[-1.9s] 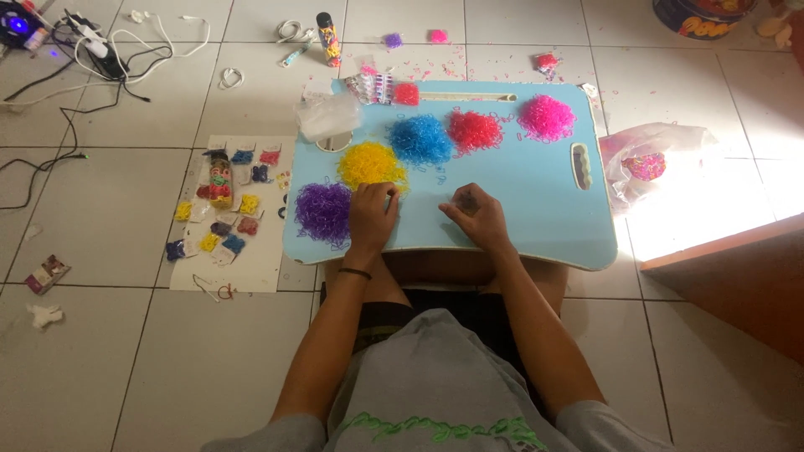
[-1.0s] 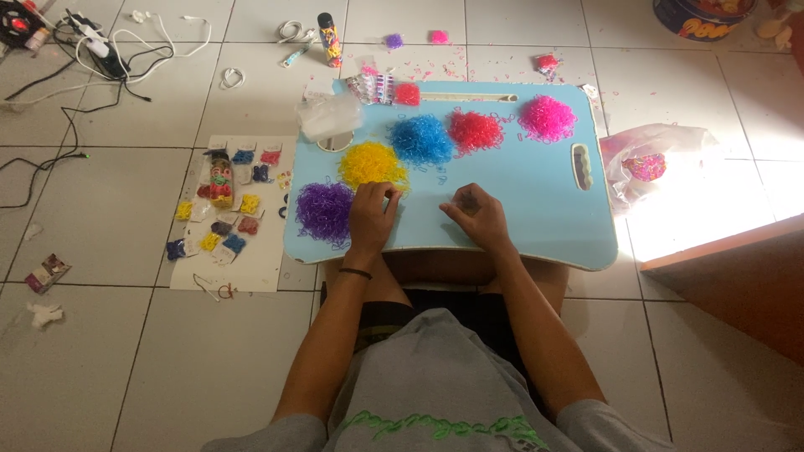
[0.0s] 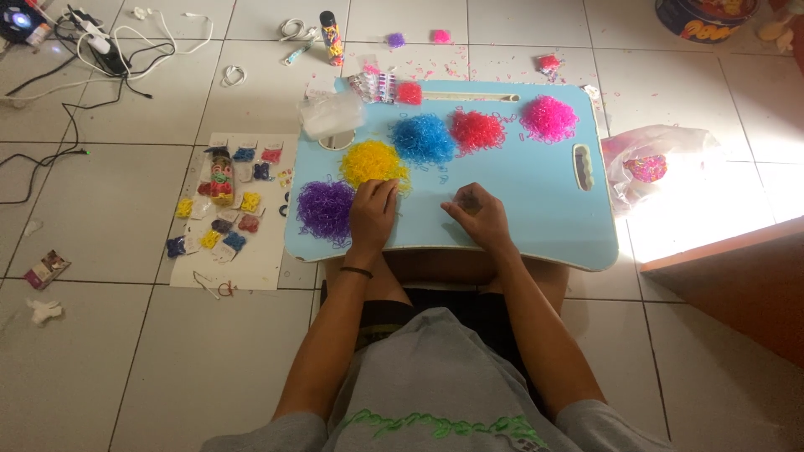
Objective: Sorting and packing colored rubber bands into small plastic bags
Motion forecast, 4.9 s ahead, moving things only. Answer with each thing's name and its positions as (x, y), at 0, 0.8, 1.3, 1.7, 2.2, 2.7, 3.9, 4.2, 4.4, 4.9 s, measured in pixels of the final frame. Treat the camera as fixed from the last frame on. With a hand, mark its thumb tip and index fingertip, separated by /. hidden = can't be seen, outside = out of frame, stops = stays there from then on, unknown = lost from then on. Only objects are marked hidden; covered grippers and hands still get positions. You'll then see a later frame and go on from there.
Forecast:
left hand: (397, 189)/(399, 183) (395, 189)/(397, 181) (398, 188)/(395, 185) (431, 185)/(428, 181) (465, 194)/(466, 190) (465, 191)/(466, 189) (404, 202)/(387, 196) (395, 194)/(389, 197) (393, 186)/(389, 189) (393, 196)/(392, 197)

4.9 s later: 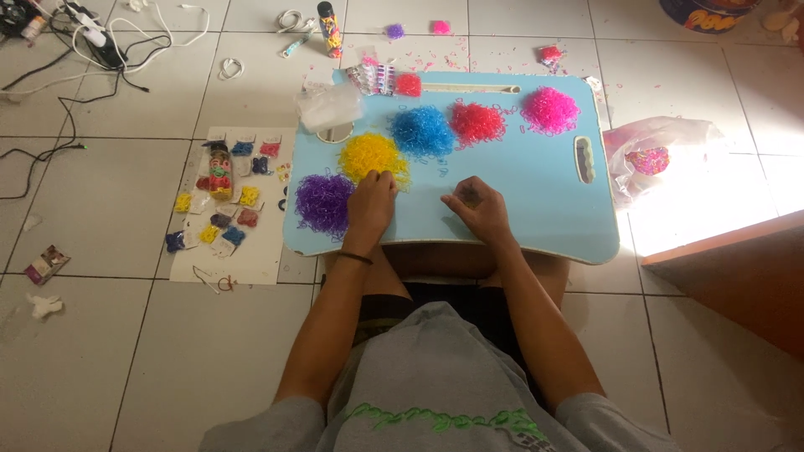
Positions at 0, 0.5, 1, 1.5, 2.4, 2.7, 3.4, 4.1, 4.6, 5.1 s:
small clear plastic bag: (467, 195) (468, 195) (469, 196) (470, 197) (470, 196) (476, 195) (484, 190) (462, 141) (451, 196) (450, 185)
left hand: (392, 190)/(391, 190) (401, 179)/(401, 176) (460, 186)/(462, 185) (463, 187)/(465, 180) (431, 196)/(430, 193) (429, 198)/(431, 195) (428, 198)/(431, 197) (431, 209)/(436, 205) (416, 192)/(411, 184) (398, 179)/(394, 180)
right hand: (446, 199)/(455, 195) (446, 199)/(456, 196) (444, 199)/(460, 196) (445, 198)/(459, 196) (445, 198)/(459, 188) (450, 196)/(463, 192) (459, 194)/(474, 193) (430, 169)/(437, 145) (427, 208)/(441, 194) (428, 194)/(440, 183)

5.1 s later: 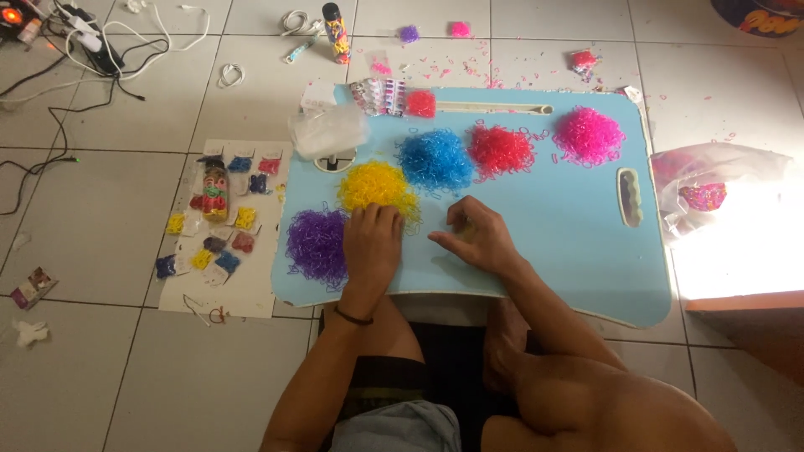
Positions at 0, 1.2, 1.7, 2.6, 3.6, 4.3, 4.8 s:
left hand: (401, 217)/(397, 217) (404, 218)/(402, 209) (411, 227)/(400, 222) (448, 221)/(447, 212) (395, 212)/(392, 208) (392, 235)/(387, 237) (401, 223)/(392, 222)

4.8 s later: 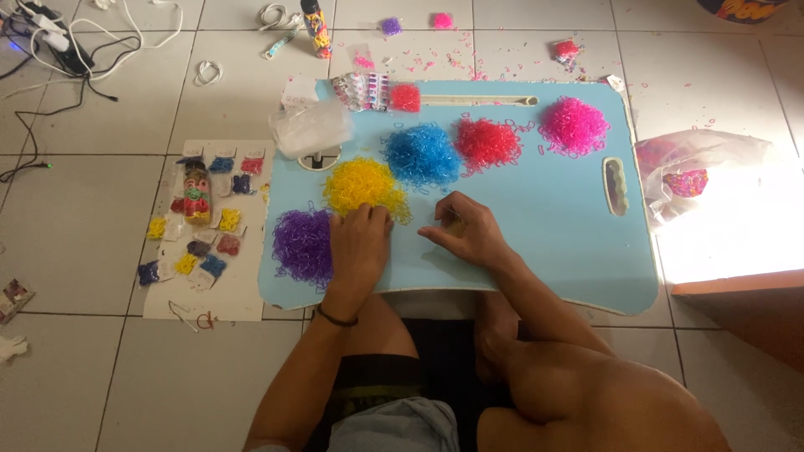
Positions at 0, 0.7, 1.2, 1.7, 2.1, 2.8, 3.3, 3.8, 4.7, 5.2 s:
small clear plastic bag: (452, 223) (453, 223) (452, 222) (452, 222) (453, 222) (458, 223) (494, 214) (485, 216) stops
left hand: (394, 219)/(385, 219) (405, 202)/(407, 199) (439, 209)/(434, 202) (443, 217)/(440, 206) (450, 221)/(449, 210) (423, 221)/(430, 211) (424, 216)/(435, 211) (450, 187)/(460, 193) (391, 221)/(380, 220) (382, 214)/(380, 214)
right hand: (424, 232)/(438, 218) (425, 231)/(438, 217) (426, 230)/(438, 217) (428, 229)/(437, 214) (427, 232)/(436, 215) (426, 236)/(442, 215) (496, 184)/(500, 184) (484, 190)/(489, 188) (456, 206)/(468, 197) (455, 208)/(465, 201)

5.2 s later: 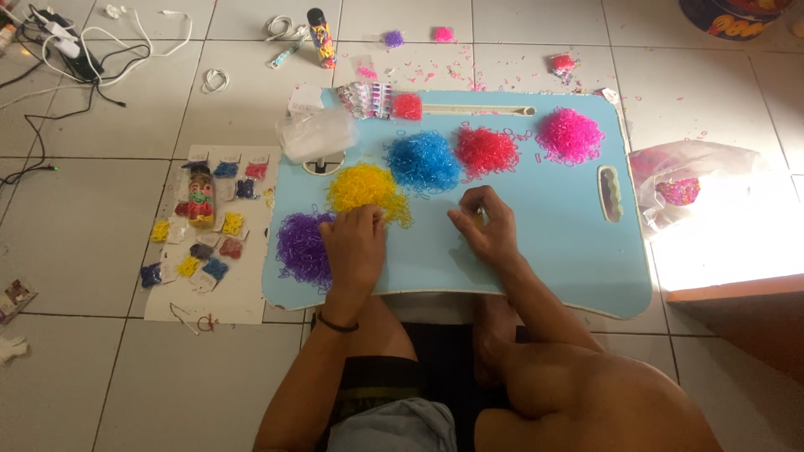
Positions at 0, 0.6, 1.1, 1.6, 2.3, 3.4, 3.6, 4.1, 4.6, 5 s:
left hand: (382, 218)/(380, 219) (436, 198)/(432, 195) (476, 209)/(468, 205) (442, 210)/(441, 196) (382, 222)/(381, 223) (436, 205)/(436, 194) (452, 211)/(453, 197) (467, 219)/(468, 202) stops

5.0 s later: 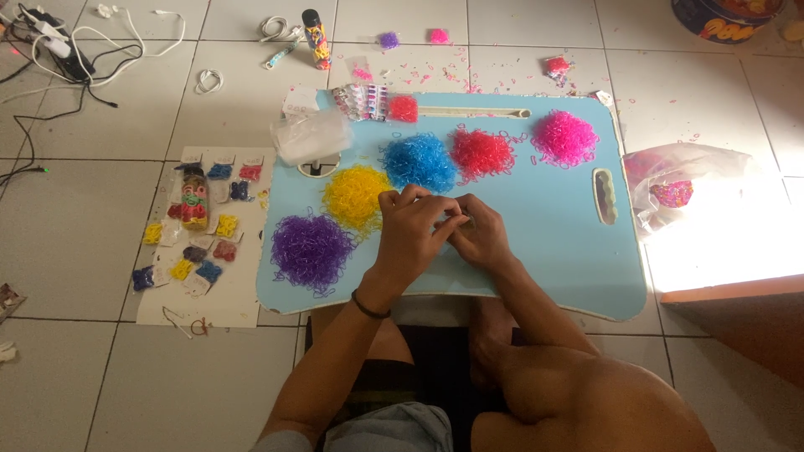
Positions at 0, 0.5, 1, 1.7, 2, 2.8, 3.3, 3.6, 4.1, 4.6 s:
left hand: (463, 218)/(459, 205) (464, 218)/(467, 202) (456, 233)/(456, 215) (462, 235)/(462, 229) (453, 232)/(453, 225) (396, 231)/(390, 218) (394, 217)/(390, 217) (406, 214)/(404, 208) (458, 223)/(460, 212) (463, 222)/(460, 214)

